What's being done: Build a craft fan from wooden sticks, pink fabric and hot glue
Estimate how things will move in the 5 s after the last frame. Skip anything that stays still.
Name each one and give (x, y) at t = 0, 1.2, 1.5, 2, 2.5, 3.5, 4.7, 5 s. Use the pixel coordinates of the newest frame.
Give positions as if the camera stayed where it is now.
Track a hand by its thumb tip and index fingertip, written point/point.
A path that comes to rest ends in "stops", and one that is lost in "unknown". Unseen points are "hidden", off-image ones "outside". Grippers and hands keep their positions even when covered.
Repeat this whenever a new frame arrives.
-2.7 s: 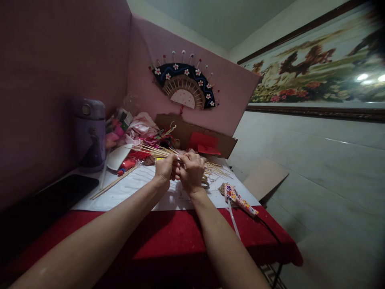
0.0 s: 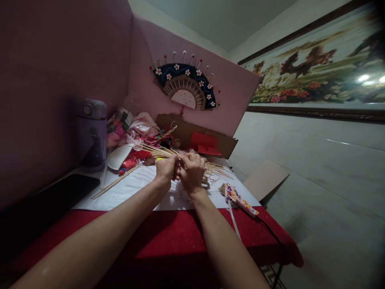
left hand: (179, 156)/(179, 163) (180, 157)/(180, 164) (180, 156)/(180, 165) (179, 157)/(179, 164) (179, 158)/(180, 164) (179, 157)/(182, 164) (180, 148)/(183, 164) (180, 149)/(183, 163)
right hand: (180, 161)/(178, 157) (181, 161)/(179, 158) (181, 162)/(178, 158) (180, 162)/(178, 158) (181, 161)/(178, 158) (182, 161)/(180, 158) (189, 157)/(185, 154) (190, 158)/(186, 152)

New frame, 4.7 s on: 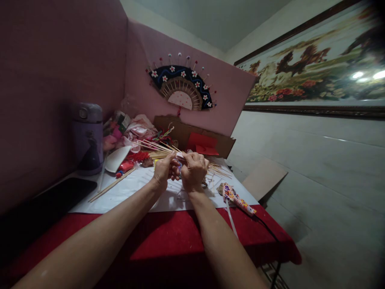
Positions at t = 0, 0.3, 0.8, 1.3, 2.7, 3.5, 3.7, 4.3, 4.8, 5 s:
wooden stick fan with pink fabric hub: (179, 155) (179, 154) (186, 148) (184, 148) stops
left hand: (176, 150)/(179, 165) (176, 150)/(180, 164) (192, 161)/(186, 173) (192, 163)/(186, 177) unknown
right hand: (185, 158)/(182, 154) (187, 158)/(182, 153) (192, 152)/(191, 148) (190, 153)/(189, 151) (191, 157)/(185, 153) (190, 160)/(184, 153) (190, 160)/(184, 153) (189, 159)/(184, 154) (190, 155)/(187, 153) (190, 154)/(187, 152)

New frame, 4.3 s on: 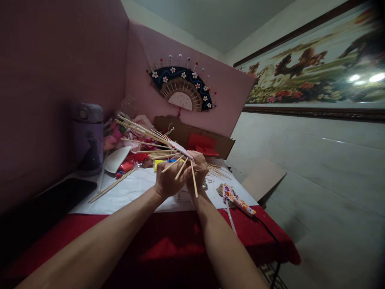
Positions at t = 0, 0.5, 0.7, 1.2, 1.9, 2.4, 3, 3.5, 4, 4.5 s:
wooden stick fan with pink fabric hub: (180, 150) (182, 150) (182, 151) (182, 152) (180, 153) (178, 153) (176, 152) (173, 151) (170, 154) (172, 158)
left hand: (195, 167)/(185, 174) (191, 161)/(185, 169) (191, 159)/(181, 155) (178, 148)/(182, 154) (174, 150)/(177, 151) (172, 151)/(174, 150) (172, 151)/(173, 150) (170, 150)/(172, 151) (169, 152)/(172, 152) (171, 155)/(174, 155)
right hand: (190, 159)/(185, 155) (191, 156)/(187, 153) (190, 155)/(187, 153) (187, 156)/(183, 155) (184, 158)/(180, 156) (183, 159)/(180, 157) (184, 160)/(179, 156) (184, 157)/(178, 156) (179, 158)/(176, 158) (178, 162)/(178, 163)

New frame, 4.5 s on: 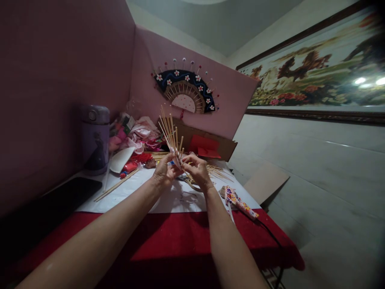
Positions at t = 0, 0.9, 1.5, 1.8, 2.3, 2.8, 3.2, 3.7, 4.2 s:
wooden stick fan with pink fabric hub: (176, 159) (174, 158) (177, 154) (186, 158) (185, 154) (183, 155) (185, 155) (190, 157) (187, 158)
floral-patterned hot glue gun: (235, 200) (235, 200) (235, 200) (235, 200) (235, 197) (239, 193) (251, 178) (224, 183) (218, 184)
left hand: (175, 156)/(177, 156) (175, 157)/(176, 156) (176, 155)/(176, 155) (188, 160)/(186, 159) (184, 156)/(185, 154) (183, 157)/(184, 155) (186, 158)/(184, 157) (194, 162)/(190, 159) (190, 161)/(189, 160)
right hand: (182, 163)/(181, 164) (179, 166)/(180, 165) (186, 154)/(184, 155) (222, 140)/(214, 147) (239, 204)/(236, 201) (238, 201)/(238, 196) (242, 187)/(246, 198) (218, 189)/(225, 205) (212, 191)/(219, 208)

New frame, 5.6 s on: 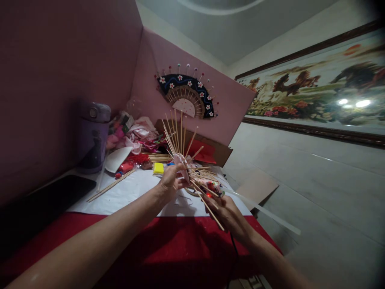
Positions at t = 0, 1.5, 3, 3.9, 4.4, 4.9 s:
wooden stick fan with pink fabric hub: (182, 164) (181, 164) (183, 165) (184, 162) (186, 158) (183, 154)
floral-patterned hot glue gun: (209, 189) hidden (219, 181) (232, 156) (256, 141) (234, 198)
left hand: (186, 168)/(186, 167) (184, 167)/(186, 165) (186, 165)/(186, 166) (186, 165)/(186, 166) (186, 164)/(185, 164) (181, 157)/(183, 155)

